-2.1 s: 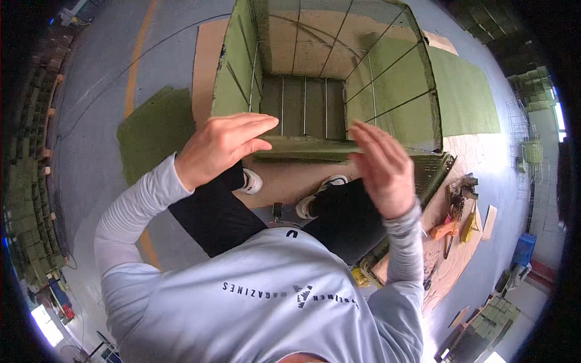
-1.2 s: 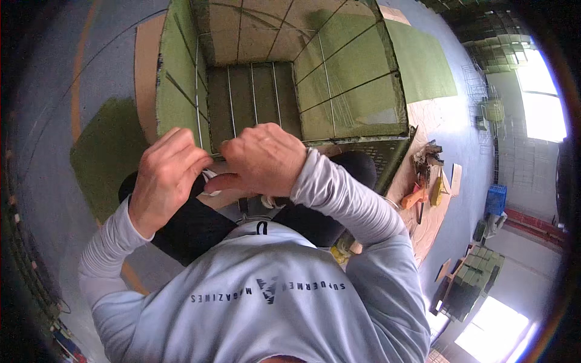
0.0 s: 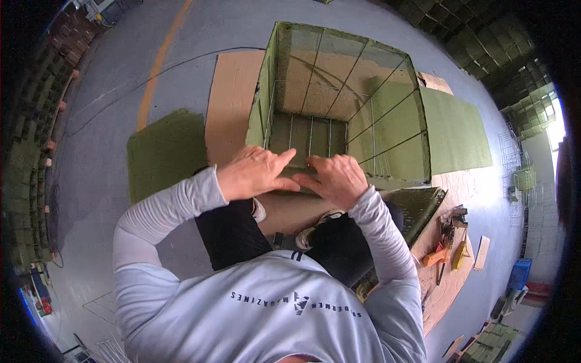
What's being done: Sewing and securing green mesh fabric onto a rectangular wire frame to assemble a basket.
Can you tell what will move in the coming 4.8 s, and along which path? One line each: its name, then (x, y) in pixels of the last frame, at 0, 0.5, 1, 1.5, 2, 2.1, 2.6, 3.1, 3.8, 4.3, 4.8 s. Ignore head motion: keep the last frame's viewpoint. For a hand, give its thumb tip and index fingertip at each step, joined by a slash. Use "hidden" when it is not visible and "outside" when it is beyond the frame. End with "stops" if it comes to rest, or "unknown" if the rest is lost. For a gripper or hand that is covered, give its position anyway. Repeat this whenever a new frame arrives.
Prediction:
green mesh wire-frame basket: (325, 113) (338, 113) (339, 114) (344, 111) (333, 125) (328, 121) (330, 99) (329, 102) (303, 56) (311, 73) (331, 117)
left hand: (292, 192)/(283, 159) (251, 79)/(236, 91) (247, 96)/(228, 99) (248, 87)/(236, 96) (318, 166)/(300, 153) (317, 171)/(296, 158) (322, 121)/(323, 113) (332, 165)/(309, 149) (326, 90)/(315, 84) (313, 129)/(302, 118) (313, 174)/(303, 153)
right hand: (293, 184)/(318, 174) (282, 173)/(307, 166) (271, 174)/(297, 164) (276, 170)/(298, 154) (350, 184)/(359, 149) (351, 186)/(358, 154) (344, 131)/(348, 117) (335, 173)/(327, 156) (330, 122)/(311, 91) (271, 82)/(236, 55) (322, 168)/(327, 140)

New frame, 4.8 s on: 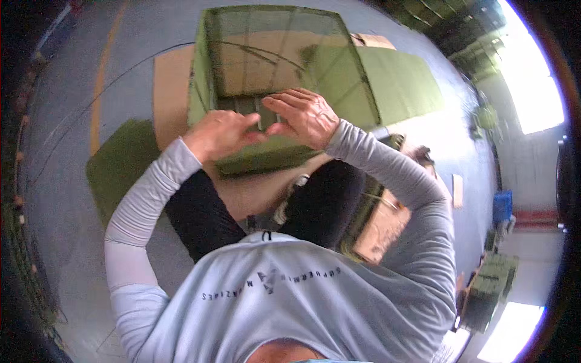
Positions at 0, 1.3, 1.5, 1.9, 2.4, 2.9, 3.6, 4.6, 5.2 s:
green mesh wire-frame basket: (272, 86) (278, 84) (278, 78) (281, 85) (278, 93) (277, 123) (277, 135) (271, 143) (269, 145)
left hand: (265, 144)/(252, 127) (277, 155)/(269, 123) (274, 161)/(265, 129) (278, 164)/(266, 127) (272, 165)/(263, 127) (270, 218)/(265, 167) (269, 222)/(265, 176) (267, 225)/(266, 178) unknown
right hand: (272, 135)/(272, 108) (347, 73)/(361, 50) (360, 48)/(365, 43) (356, 49)/(364, 44) (367, 107)/(375, 93) (384, 149)/(400, 174) (385, 169)/(390, 190) (342, 199)/(342, 182) (327, 200)/(325, 190)

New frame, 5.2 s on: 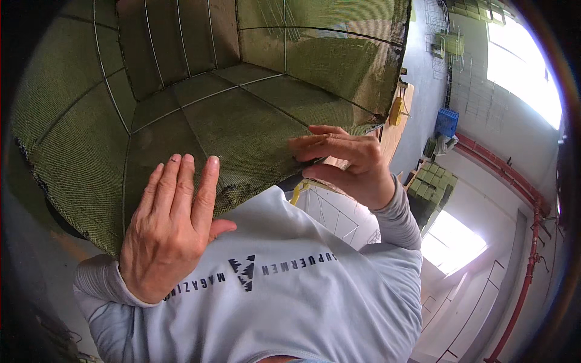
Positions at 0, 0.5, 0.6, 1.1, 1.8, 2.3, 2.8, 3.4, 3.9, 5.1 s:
green mesh wire-frame basket: (200, 82) (204, 84) (204, 84) (203, 89) (204, 102) (197, 110) (195, 114) (206, 118) (213, 124) (222, 122)
right hand: (307, 174)/(304, 157) (307, 151)/(303, 150) (320, 134)/(318, 131) (314, 176)/(314, 162) (296, 193)/(288, 179) (277, 201)/(266, 191) (271, 200)/(266, 191) (253, 212)/(239, 199) (257, 202)/(254, 196) (421, 143)/(423, 137)

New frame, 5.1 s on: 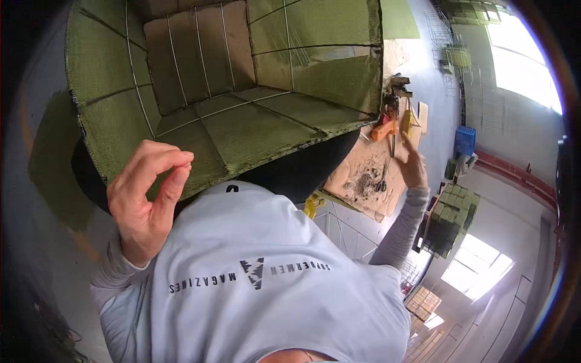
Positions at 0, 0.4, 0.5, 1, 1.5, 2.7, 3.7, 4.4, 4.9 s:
green mesh wire-frame basket: (216, 83) (223, 87) (223, 90) (218, 92) (193, 113) (213, 46) outside outside outside
left hand: (185, 166)/(185, 158) (191, 166)/(193, 157) (200, 170)/(199, 159) (206, 179)/(204, 170) (122, 202)/(143, 173) (226, 164)/(195, 105) (89, 33)/(70, 46) unknown
right hand: (430, 140)/(430, 133) (325, 143)/(324, 124) (322, 148)/(320, 133) (326, 148)/(322, 134) (304, 164)/(298, 131) (231, 200)/(233, 143) (184, 117)/(208, 71) (360, 37)/(359, 24) outside

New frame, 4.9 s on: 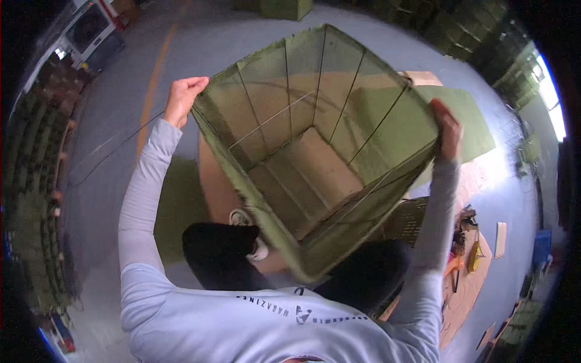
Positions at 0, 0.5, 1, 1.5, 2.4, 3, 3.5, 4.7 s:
green mesh wire-frame basket: (309, 150) (296, 171) (292, 165) (294, 150) (299, 153) (294, 159) (297, 153) (297, 153)
black-handled scissors: (439, 316) (439, 316) (439, 316) (439, 316) (439, 316) (439, 316) (439, 316) (440, 302)
left hand: (208, 81)/(209, 80) (171, 146)/(179, 142) (183, 203)/(175, 180) (196, 172)/(191, 144) (324, 220)/(312, 195) (298, 209)/(300, 185) (310, 231)/(307, 218) (260, 133)/(268, 131)
right hand: (440, 115)/(433, 102) (393, 73)/(383, 67) (351, 44)/(346, 37) (396, 177)/(384, 163) (334, 203)/(338, 205) (326, 214)/(327, 187) (356, 239)/(351, 240) (435, 313)/(437, 312)

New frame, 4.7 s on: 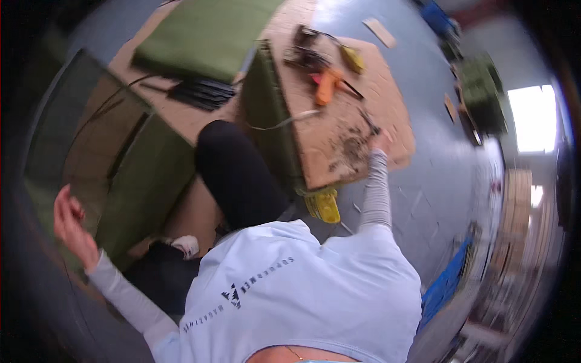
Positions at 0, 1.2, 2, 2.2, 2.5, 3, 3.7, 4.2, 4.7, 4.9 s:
green mesh wire-frame basket: (109, 163) (109, 163) (109, 163) (109, 163) (109, 163) (98, 155) stops
black-handled scissors: (371, 125) (159, 147) (167, 102) (309, 48) (385, 100) (387, 117) (375, 78) (335, 32) (311, 26) (289, 30)
left hand: (64, 190)/(69, 179) (65, 172)/(76, 167) (81, 213)/(99, 205) (155, 239)/(153, 233) (155, 191)/(127, 168) (134, 151)/(153, 138) (40, 210)/(39, 207) (57, 207)/(55, 204) (43, 188)/(45, 190) (42, 196)/(44, 198)
right hand: (380, 137)/(381, 134) (188, 173)/(184, 137) (191, 122)/(189, 97) (298, 65)/(298, 53) (375, 106)/(379, 107) (382, 123)/(386, 122) (363, 75)/(372, 69) (313, 40)/(316, 27) (283, 39)/(288, 23) (268, 47)/(272, 28)

